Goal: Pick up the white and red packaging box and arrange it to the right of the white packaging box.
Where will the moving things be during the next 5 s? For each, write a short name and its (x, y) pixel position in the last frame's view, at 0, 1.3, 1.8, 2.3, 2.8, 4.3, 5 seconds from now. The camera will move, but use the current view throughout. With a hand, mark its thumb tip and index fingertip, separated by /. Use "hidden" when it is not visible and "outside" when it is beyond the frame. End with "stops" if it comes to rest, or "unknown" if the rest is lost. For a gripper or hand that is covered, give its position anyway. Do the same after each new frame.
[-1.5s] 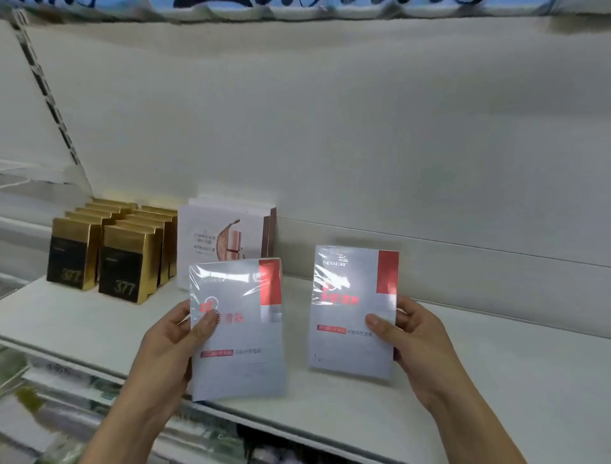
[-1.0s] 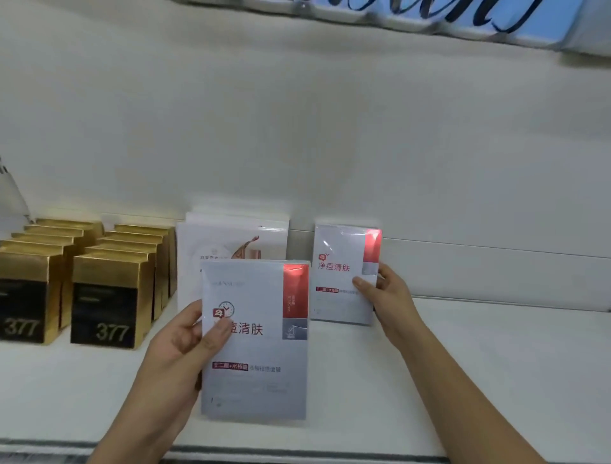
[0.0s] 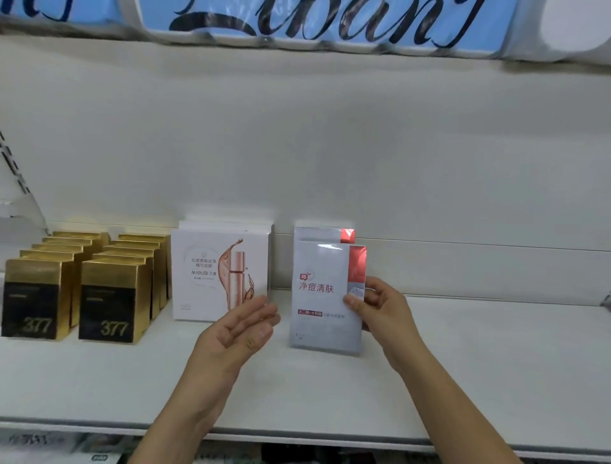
white and red packaging box: (327, 298) (323, 277) stops
left hand: (278, 326)/(268, 299) (357, 321)/(348, 282) outside outside outside outside outside
right hand: (347, 299)/(348, 285) (424, 342)/(441, 295) outside unknown

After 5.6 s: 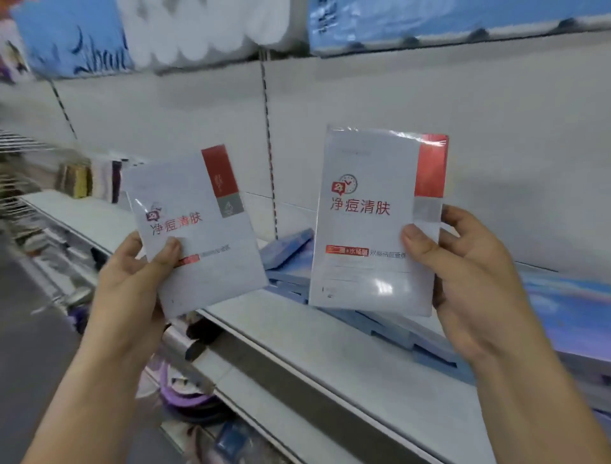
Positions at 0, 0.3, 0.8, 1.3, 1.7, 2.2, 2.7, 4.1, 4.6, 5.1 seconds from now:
white and red packaging box: (378, 222) (189, 245) (65, 269) (86, 223) (106, 207) (112, 192) (110, 186) (97, 160) (97, 160) hidden
white and red packaging box: (195, 231) (25, 263) outside outside (51, 211) (76, 194) (73, 186) (118, 193) stops
left hand: (176, 243)/(176, 224) outside outside outside (29, 202)/(36, 199) (58, 183)/(68, 182) (51, 172)/(73, 177) (64, 187)/(80, 183) (56, 180)/(81, 173) (17, 211)/(55, 200)
right hand: (406, 233)/(413, 208) (191, 250)/(196, 225) (56, 267)/(68, 251) (86, 222)/(89, 211) (107, 207)/(110, 198) (112, 194)/(119, 187) (116, 188)/(115, 181) (111, 191)/(120, 185) (85, 190)/(96, 176) outside/(19, 215)

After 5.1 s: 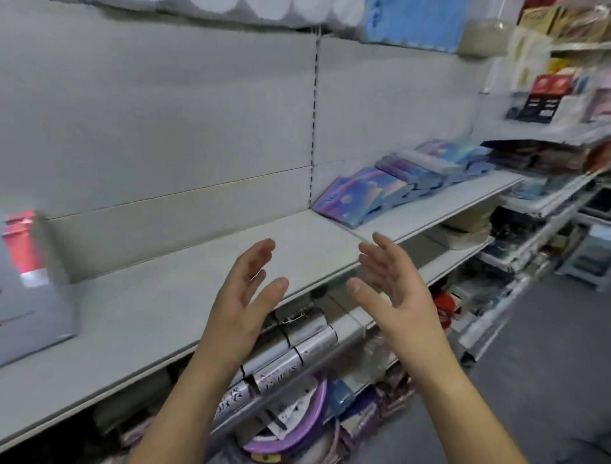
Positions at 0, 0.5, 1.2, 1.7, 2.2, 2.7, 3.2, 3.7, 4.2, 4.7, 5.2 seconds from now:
white and red packaging box: hidden (474, 147) (474, 147) (474, 147) (474, 147) (476, 144) (481, 137) (483, 128) (461, 180) (420, 253) (282, 316)
white and red packaging box: (427, 161) (427, 161) (427, 161) (427, 161) (427, 161) (429, 164) (428, 163) (465, 156) (492, 221) (469, 334) (315, 459)
left hand: (285, 280)/(276, 241) (496, 260)/(477, 232) (488, 192)/(480, 181) (512, 171)/(504, 160) (467, 144)/(460, 135) (443, 148)/(415, 158) (434, 152)/(418, 144) (477, 144)/(462, 143) (514, 213)/(499, 212) (499, 331)/(484, 334) (348, 435)/outside
right hand: (349, 279)/(371, 234) (553, 270)/(557, 235) (523, 195)/(530, 178) (550, 172)/(542, 161) (508, 140)/(507, 128) (480, 139)/(476, 142) (482, 131)/(481, 132) (489, 126)/(482, 121) (474, 175)/(460, 168) (433, 241)/(415, 236) (298, 299)/(278, 292)

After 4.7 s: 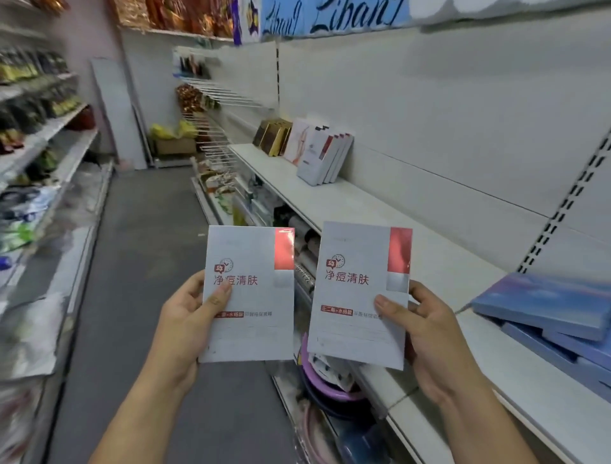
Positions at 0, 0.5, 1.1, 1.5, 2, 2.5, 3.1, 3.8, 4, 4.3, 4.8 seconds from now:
white and red packaging box: (360, 295) (292, 212) (281, 172) (297, 156) (304, 154) (304, 155) (301, 126) (301, 126) (301, 126) (301, 126) hidden
white and red packaging box: (248, 294) (217, 213) (232, 178) (263, 157) (275, 153) (275, 155) (291, 160) (309, 167) (305, 162) (307, 157) (307, 157)
left hand: (229, 284)/(231, 271) (210, 195)/(207, 196) (221, 161)/(224, 159) (253, 141)/(259, 140) (264, 134)/(272, 134) (263, 137)/(273, 135) (273, 140)/(282, 137) (266, 141)/(271, 138) (264, 136)/(271, 135) (271, 139)/(286, 134) (256, 188)/(291, 185)
right hand: (375, 301)/(379, 281) (299, 211)/(303, 202) (284, 171)/(289, 166) (301, 160)/(301, 152) (306, 159)/(311, 154) (306, 158)/(316, 156) (284, 156)/(291, 151) (301, 160)/(314, 157) (298, 152)/(314, 152) (286, 147)/(301, 137) (249, 203)/(263, 195)

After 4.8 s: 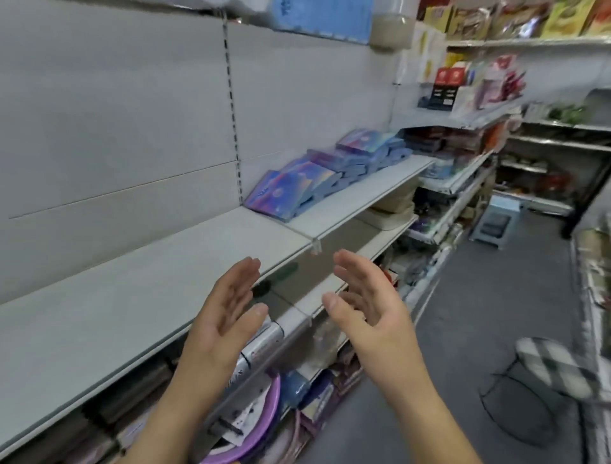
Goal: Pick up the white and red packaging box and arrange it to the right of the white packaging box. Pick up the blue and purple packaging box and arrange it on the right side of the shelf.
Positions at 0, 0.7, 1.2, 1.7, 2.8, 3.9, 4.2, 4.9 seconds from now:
blue and purple SYRINX box: hidden (393, 139) (393, 139) (393, 139) (393, 132) (403, 126) (403, 158) (344, 221)
blue and purple SYRINX box: (365, 140) (365, 140) (365, 140) (365, 140) (369, 142) (410, 148) (439, 186) (388, 294)
left hand: (266, 309)/(258, 259) (396, 212)/(383, 194) (411, 178)/(403, 168) (427, 148)/(415, 141) (377, 131)/(362, 150) (423, 140)/(399, 151) (458, 176)/(431, 200) (405, 293)/(381, 327)
right hand: (326, 293)/(339, 253) (424, 214)/(432, 193) (435, 177)/(441, 163) (446, 152)/(444, 142) (388, 132)/(388, 140) (399, 128)/(383, 125) (395, 159)/(379, 155) (330, 224)/(317, 217)

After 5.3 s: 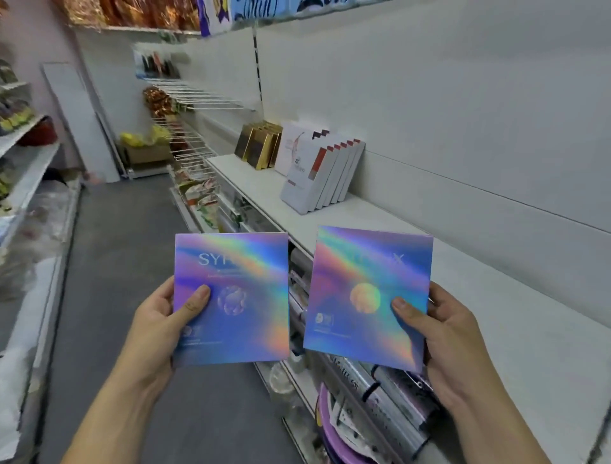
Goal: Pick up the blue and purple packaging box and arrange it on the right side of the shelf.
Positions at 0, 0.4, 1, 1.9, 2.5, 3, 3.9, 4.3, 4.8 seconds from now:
blue and purple SYRINX box: (368, 298) (299, 226) (336, 181) (365, 167) (310, 110) (310, 110) (310, 110) (310, 110) hidden
blue and purple SYRINX box: (232, 298) (242, 248) (289, 218) (311, 224) (345, 224) (394, 219) (407, 212) (397, 217) (397, 217)
left hand: (208, 294)/(211, 277) (216, 233)/(224, 226) (272, 192)/(280, 190) (264, 183)/(299, 186) (308, 178)/(321, 176) (307, 195)/(316, 181) (298, 194)/(307, 182) (317, 187)/(337, 176) (440, 329)/(496, 317)
right hand: (393, 305)/(396, 279) (336, 250)/(343, 234) (366, 211)/(375, 198) (395, 191)/(405, 183) (338, 186)/(341, 186) (377, 201)/(384, 192) (384, 188)/(402, 191) (381, 197)/(404, 183) (514, 437)/outside

